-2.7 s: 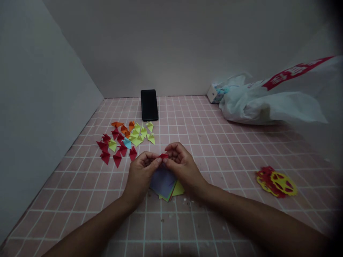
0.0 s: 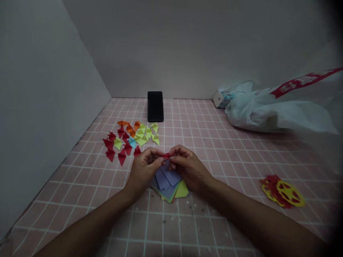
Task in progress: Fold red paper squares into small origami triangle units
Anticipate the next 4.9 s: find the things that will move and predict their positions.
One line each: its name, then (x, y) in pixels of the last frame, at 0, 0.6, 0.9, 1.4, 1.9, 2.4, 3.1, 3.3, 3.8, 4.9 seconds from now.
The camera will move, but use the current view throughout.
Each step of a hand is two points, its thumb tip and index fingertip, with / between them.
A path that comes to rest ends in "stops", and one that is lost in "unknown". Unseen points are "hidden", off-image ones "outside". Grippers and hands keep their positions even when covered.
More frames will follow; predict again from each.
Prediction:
red origami paper: (166, 156) (167, 157) (166, 156) (165, 156) (164, 155) (166, 161) (167, 167) (167, 167) (167, 168) (166, 171)
left hand: (165, 158)/(163, 156) (165, 158)/(168, 158) (164, 157)/(166, 157) (165, 157)/(165, 154) (166, 157)/(164, 156) (167, 159)/(164, 163) (169, 164)/(166, 166) (169, 164)/(166, 167) (169, 164)/(165, 169) (169, 167)/(165, 170)
right hand: (169, 159)/(172, 155) (168, 161)/(171, 156) (169, 157)/(170, 157) (168, 157)/(170, 160) (167, 159)/(168, 164) (168, 158)/(170, 161) (167, 160)/(172, 161) (167, 159)/(172, 160) (169, 158)/(172, 161) (164, 160)/(171, 167)

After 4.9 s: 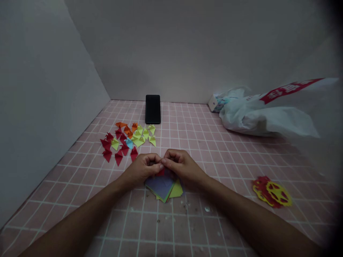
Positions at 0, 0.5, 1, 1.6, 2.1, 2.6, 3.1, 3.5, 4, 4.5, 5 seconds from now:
red origami paper: (161, 171) (161, 171) (164, 166) (159, 161) (158, 158) (161, 160) (165, 167) (167, 164) (162, 162) (156, 168) (158, 162)
left hand: (164, 166)/(161, 170) (165, 166)/(161, 170) (167, 166)/(162, 170) (167, 165)/(159, 170) (165, 161)/(157, 165) (168, 166)/(162, 171) (167, 165)/(163, 174) (166, 164)/(164, 173) (162, 161)/(160, 167) (159, 157)/(156, 165) (161, 158)/(158, 164)
right hand: (159, 160)/(166, 166) (160, 158)/(167, 167) (161, 156)/(169, 167) (160, 153)/(169, 162) (164, 143)/(162, 140) (160, 156)/(167, 163) (162, 155)/(170, 164) (168, 149)/(170, 164) (162, 156)/(167, 164) (158, 168)/(160, 176) (160, 165)/(164, 169)

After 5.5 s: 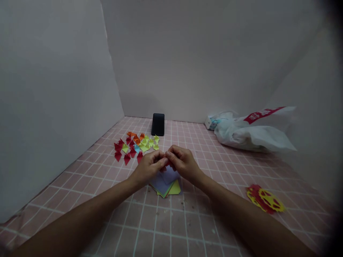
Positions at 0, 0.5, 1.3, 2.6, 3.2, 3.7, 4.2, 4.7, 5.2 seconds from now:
red origami paper: (166, 162) (166, 160) (164, 158) (164, 154) (161, 161) (164, 154) stops
left hand: (169, 160)/(167, 165) (170, 161)/(166, 166) (171, 161)/(165, 167) (164, 153)/(162, 159) (164, 153)/(162, 158) (166, 155)/(162, 160) (166, 155)/(163, 154) (165, 153)/(162, 152) (163, 152)/(160, 151)
right hand: (166, 153)/(169, 161) (167, 152)/(171, 162) (167, 152)/(171, 163) (164, 152)/(167, 161) (161, 162)/(163, 167) (165, 154)/(168, 161) (167, 150)/(168, 156) (167, 151)/(168, 152) (166, 155)/(166, 156)

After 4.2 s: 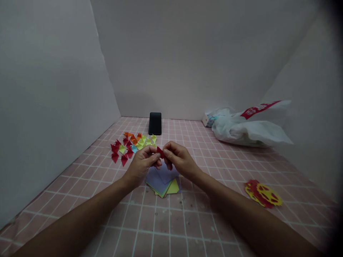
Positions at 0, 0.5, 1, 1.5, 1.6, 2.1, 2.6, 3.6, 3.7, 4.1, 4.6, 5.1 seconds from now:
left hand: (162, 154)/(159, 154) (161, 152)/(159, 151) (159, 151)/(156, 151) (162, 154)/(159, 153) (163, 154)/(160, 153) (161, 153)/(158, 153) (160, 154)/(158, 154) (158, 154)/(158, 154) stops

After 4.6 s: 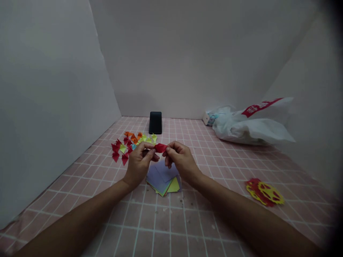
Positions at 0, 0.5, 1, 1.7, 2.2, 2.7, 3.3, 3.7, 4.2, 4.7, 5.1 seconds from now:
red origami paper: (160, 148) (160, 152) (160, 153) (160, 151) (158, 153) (160, 156) (159, 156) (160, 158) stops
left hand: (155, 150)/(155, 149) (157, 151)/(160, 154) (156, 152)/(159, 153) (160, 151)/(155, 150) (156, 154)/(156, 155) (158, 156)/(158, 157) (160, 151)/(159, 151) (161, 153)/(157, 152) (161, 151)/(159, 152) stops
right hand: (165, 149)/(166, 153) (162, 149)/(164, 153) (162, 153)/(162, 156) (163, 156)/(166, 157) (159, 156)/(162, 159) (161, 158)/(162, 161) (161, 150)/(166, 162) (160, 152)/(163, 154) stops

